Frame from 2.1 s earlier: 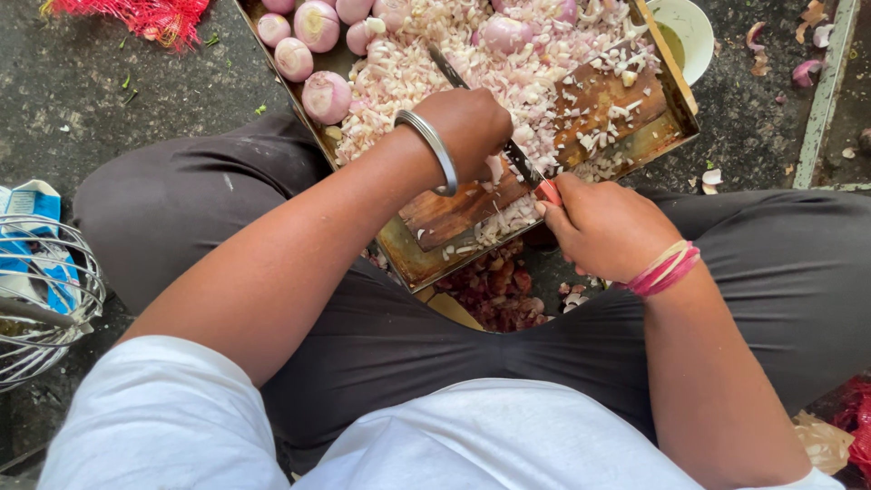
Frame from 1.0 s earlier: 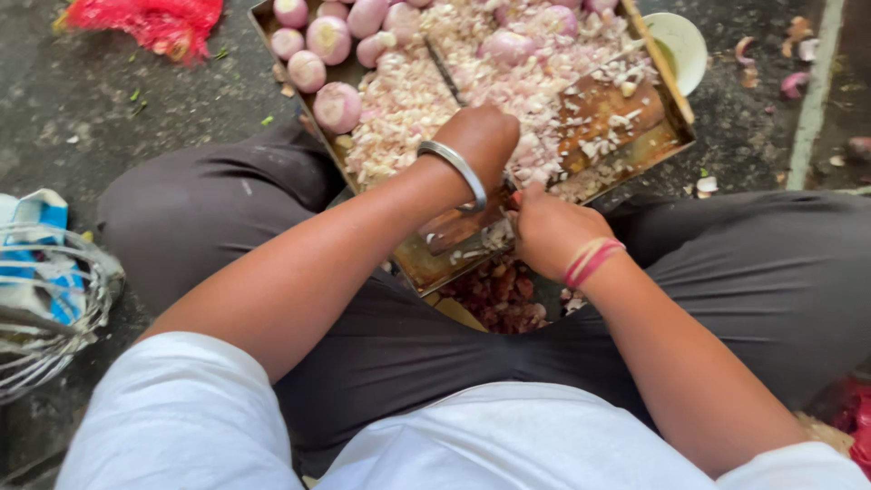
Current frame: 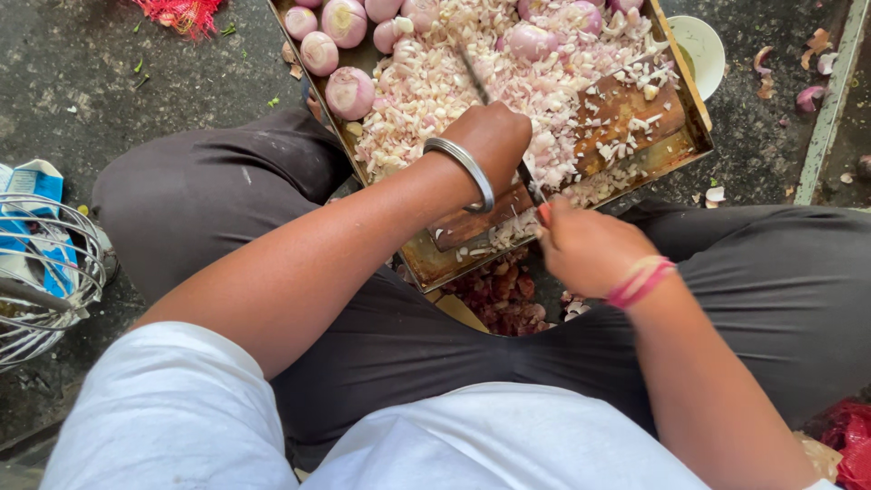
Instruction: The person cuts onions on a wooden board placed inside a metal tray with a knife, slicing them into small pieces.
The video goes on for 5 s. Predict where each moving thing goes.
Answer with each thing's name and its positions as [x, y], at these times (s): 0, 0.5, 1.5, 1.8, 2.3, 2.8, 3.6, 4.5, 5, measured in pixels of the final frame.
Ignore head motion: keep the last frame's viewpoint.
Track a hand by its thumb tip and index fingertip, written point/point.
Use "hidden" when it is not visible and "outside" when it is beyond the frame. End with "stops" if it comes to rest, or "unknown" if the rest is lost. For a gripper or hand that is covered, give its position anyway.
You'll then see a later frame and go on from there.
long knife with orange handle: [514, 155] [503, 149] [512, 150] [500, 138] [545, 139] [508, 142] [528, 165] [565, 67] [589, 62]
small peeled red onion: [386, 37] [386, 37] [386, 37] [386, 37] [386, 37] [386, 37] [386, 37] [418, 42] [455, 24]
left hand: [500, 161]/[501, 152] [496, 169]/[503, 157] [494, 154]/[498, 140] [493, 150]/[497, 139] [489, 156]/[502, 142] [505, 146]/[500, 145] [366, 93]/[359, 68] [410, 61]/[408, 35] [446, 64]/[447, 32]
right hand: [542, 228]/[561, 216] [530, 223]/[549, 220] [530, 212]/[550, 220] [527, 216]/[543, 210] [563, 202]/[580, 223] [528, 213]/[545, 220] [589, 211]/[586, 209] [606, 154]/[621, 145] [622, 148]/[634, 136]

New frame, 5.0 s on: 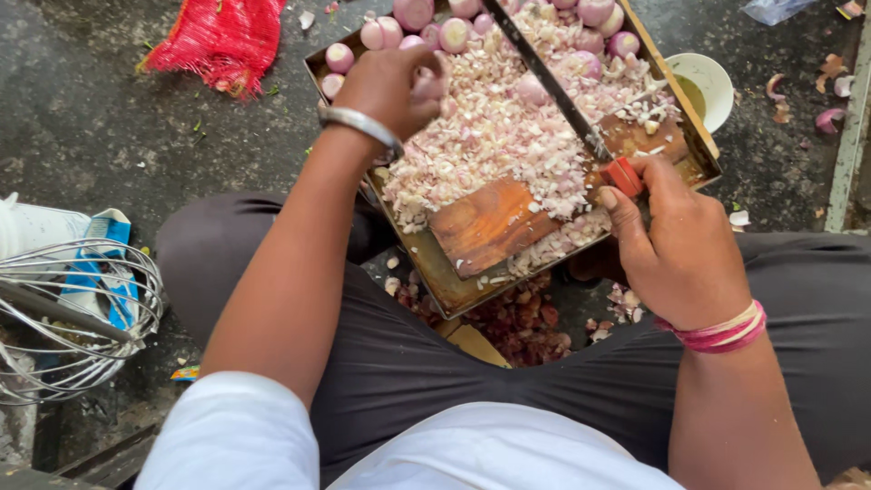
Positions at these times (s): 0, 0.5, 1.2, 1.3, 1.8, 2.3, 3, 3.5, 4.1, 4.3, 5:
long knife with orange handle: [569, 109] [536, 120] [507, 150] [512, 143] [519, 158] [508, 174] [505, 174] stops
small peeled red onion: [426, 88] [489, 217] [493, 213] [490, 217] [487, 203] [490, 200] [483, 199] [482, 198] [487, 203] [488, 205] [474, 203]
left hand: [436, 108]/[435, 77] [476, 219]/[492, 186] [500, 218]/[511, 189] [505, 222]/[513, 196] [504, 208]/[498, 185] [503, 204]/[505, 193] [495, 164]/[486, 158] [520, 211]/[511, 178] [503, 206]/[503, 196] [501, 206]/[501, 196] [494, 190]/[492, 108]
right hand: [608, 193]/[622, 179] [582, 196]/[599, 187] [557, 228]/[584, 214] [566, 220]/[593, 209] [563, 226]/[588, 220] [542, 243]/[561, 234] [539, 245]/[560, 239] stops

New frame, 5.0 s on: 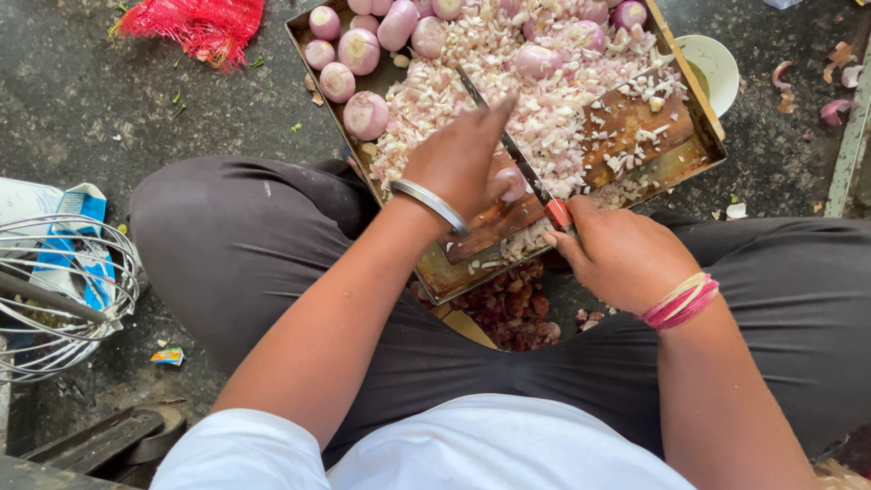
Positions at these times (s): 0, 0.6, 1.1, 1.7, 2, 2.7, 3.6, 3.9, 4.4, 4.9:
left hand: [510, 175]/[512, 90] [501, 168]/[509, 110] [498, 175]/[498, 139] [506, 172]/[502, 143] [507, 173]/[504, 143] [505, 166]/[506, 136] [503, 165]/[505, 138] [503, 166]/[504, 140] [508, 167]/[503, 139] [505, 160]/[503, 104]

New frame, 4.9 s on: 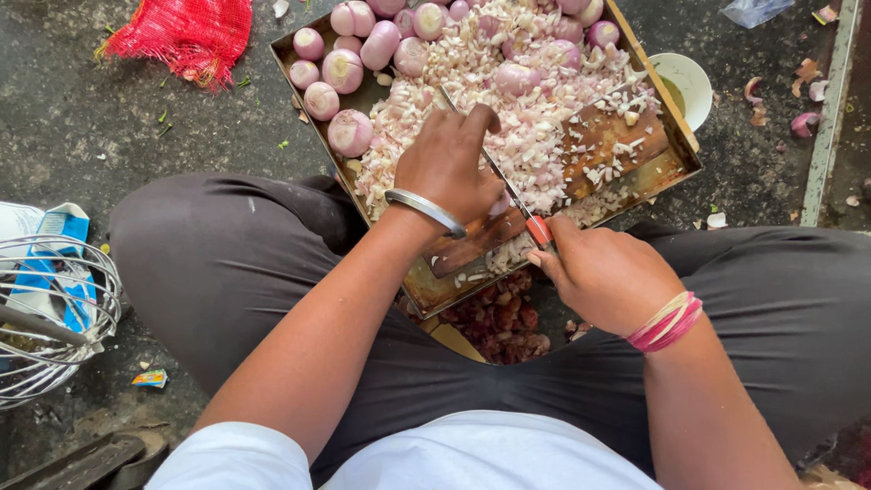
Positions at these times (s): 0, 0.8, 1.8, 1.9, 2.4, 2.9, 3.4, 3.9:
long knife with orange handle: [499, 176] [504, 172] [498, 178] [490, 177] [482, 169] [477, 172] stops
left hand: [491, 178]/[488, 124] [504, 195]/[497, 189] [486, 196]/[486, 194] [484, 195]/[483, 192] [483, 193]/[477, 189] [482, 194]/[478, 181] stops
right hand: [538, 255]/[562, 243] [545, 248]/[564, 240] [536, 249]/[559, 239] [525, 245]/[549, 234] [514, 241]/[538, 230] [504, 242]/[529, 233] [512, 242]/[533, 230] [509, 234]/[526, 242]

